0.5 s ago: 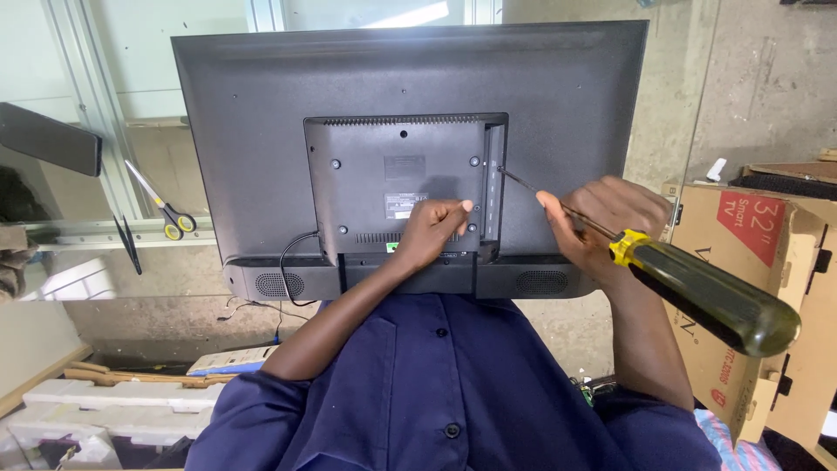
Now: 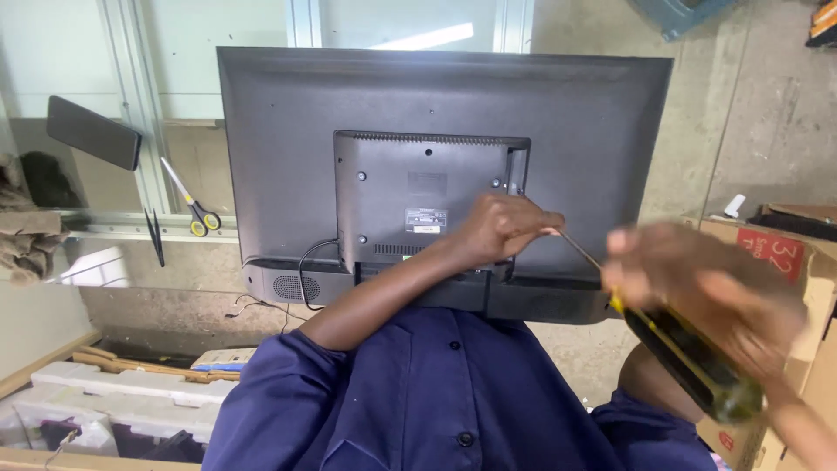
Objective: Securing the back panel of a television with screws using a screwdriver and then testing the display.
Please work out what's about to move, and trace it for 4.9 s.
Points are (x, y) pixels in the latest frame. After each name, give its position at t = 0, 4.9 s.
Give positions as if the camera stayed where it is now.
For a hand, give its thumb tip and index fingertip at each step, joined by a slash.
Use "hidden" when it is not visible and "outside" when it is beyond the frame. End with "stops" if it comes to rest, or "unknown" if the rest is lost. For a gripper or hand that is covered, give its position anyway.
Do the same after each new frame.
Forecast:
long screwdriver with black and yellow handle: (628, 304) (447, 354)
left hand: (559, 229)/(565, 224) (298, 304)/(305, 290)

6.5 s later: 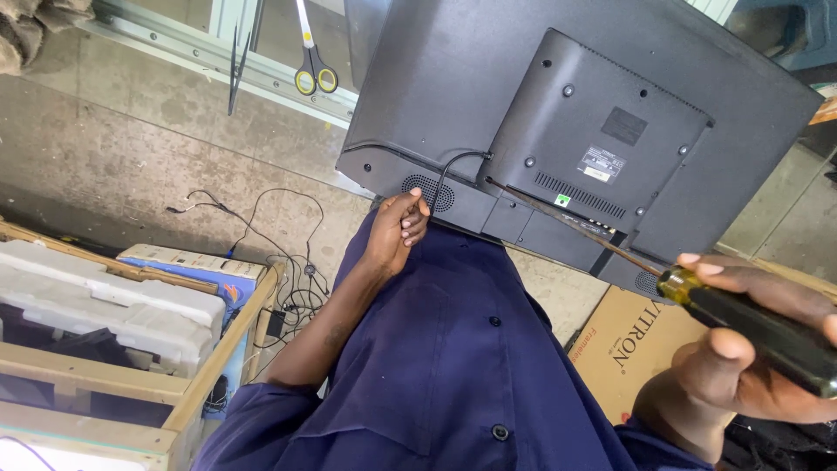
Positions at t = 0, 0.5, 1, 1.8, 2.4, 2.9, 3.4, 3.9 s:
long screwdriver with black and yellow handle: (674, 283) (620, 273) (602, 278) (585, 276) (628, 293) (687, 215) (364, 18) outside
left hand: (419, 190)/(426, 213) (536, 232)/(539, 198) (533, 220)/(541, 216) (532, 228)/(537, 231) (409, 262)/(377, 274) (347, 240)/(345, 238) (341, 235)/(342, 227) (324, 248)/(321, 244)
right hand: (730, 342)/(831, 317) (631, 384)/(712, 269) (698, 372)/(646, 329) (639, 373)/(639, 304) (656, 334)/(725, 301) (808, 346)/(753, 277) (335, 148)/(332, 136) (348, 98)/(331, 82)

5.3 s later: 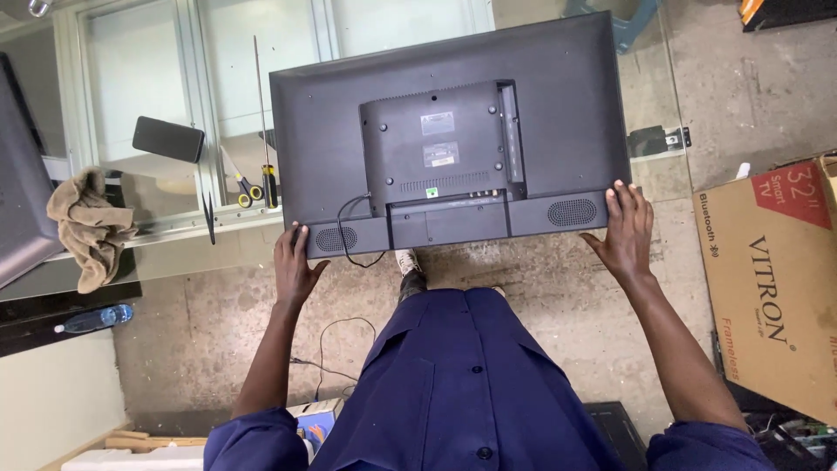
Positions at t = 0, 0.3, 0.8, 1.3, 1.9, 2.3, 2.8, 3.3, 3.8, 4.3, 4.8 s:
black flat-screen television: (447, 144) (447, 154) (470, 96) outside (458, 123) (475, 155) (449, 204) (433, 190) (459, 183) (474, 161) (485, 113)
black television power cord: (344, 242) (344, 242) (344, 242) (344, 242) (344, 242) (344, 242) (344, 242) (344, 242) (344, 242) (344, 242) (624, 254)
left hand: (329, 260)/(307, 224) (316, 267)/(309, 239) (186, 182)/(118, 122) outside (216, 51)/(239, 59) (249, 176)/(268, 180) (276, 317)/(291, 310) (317, 354)/(331, 343) (441, 395)/(446, 363) (473, 399)/(497, 351) (556, 318)/(563, 276)
right hand: (585, 234)/(607, 190) (603, 237)/(615, 201) (777, 104)/outside outside outside outside outside (494, 95)/(500, 50) (605, 259)/(598, 247) (639, 191)/(626, 180) (747, 260)/(724, 248)

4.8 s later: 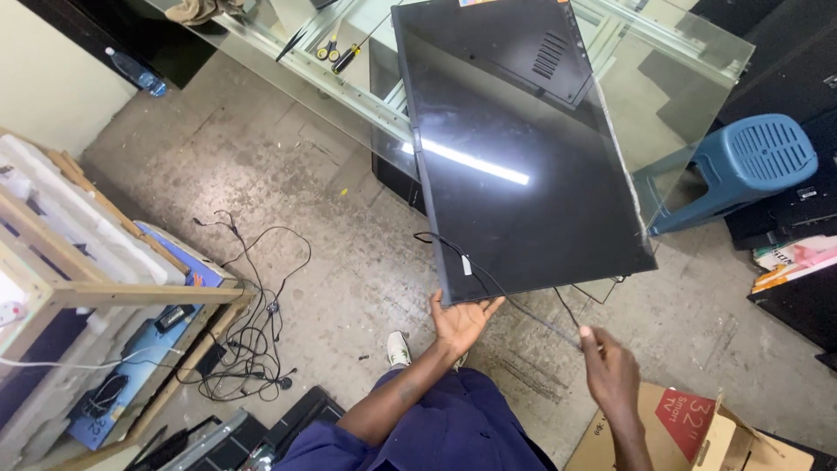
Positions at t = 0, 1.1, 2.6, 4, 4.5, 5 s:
black flat-screen television: (517, 144) (478, 153) (478, 153) (478, 153) (478, 153) (503, 170)
black television power cord: (523, 311) (295, 246) (152, 296) (255, 324) (360, 290) (360, 290)
white power strip: outside outside (21, 373) (33, 415) hidden hidden
left hand: (440, 289)/(470, 272) (230, 302)/(249, 323) (30, 371)/(27, 380) (26, 417)/(37, 413) (74, 222)/(94, 198) (108, 173)/(138, 140)
right hand: (586, 328)/(583, 330) (334, 325)/(334, 328) (27, 332)/(34, 331) (11, 407)/(34, 398) (303, 257)/(299, 257) (512, 303)/(500, 300)

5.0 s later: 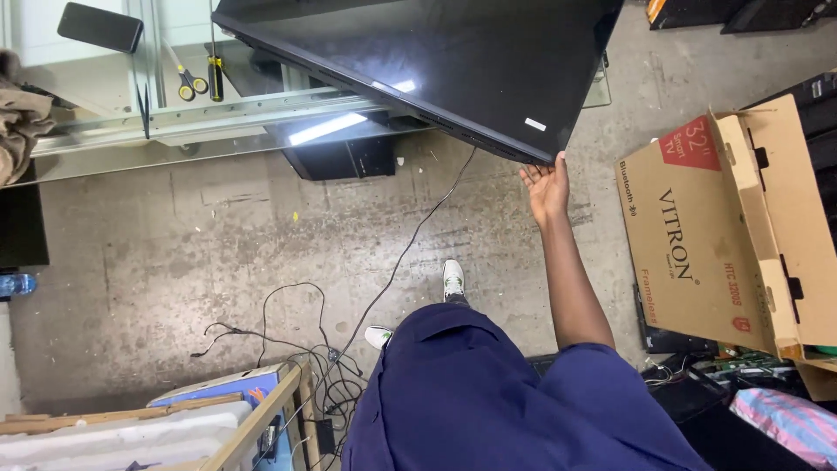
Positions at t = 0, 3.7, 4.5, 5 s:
black flat-screen television: (445, 59) (402, 17) (395, 12) (403, 11)
right hand: (562, 152)/(547, 160) (261, 86)/(258, 96) (254, 85)/(256, 98) (233, 154)/(236, 156)

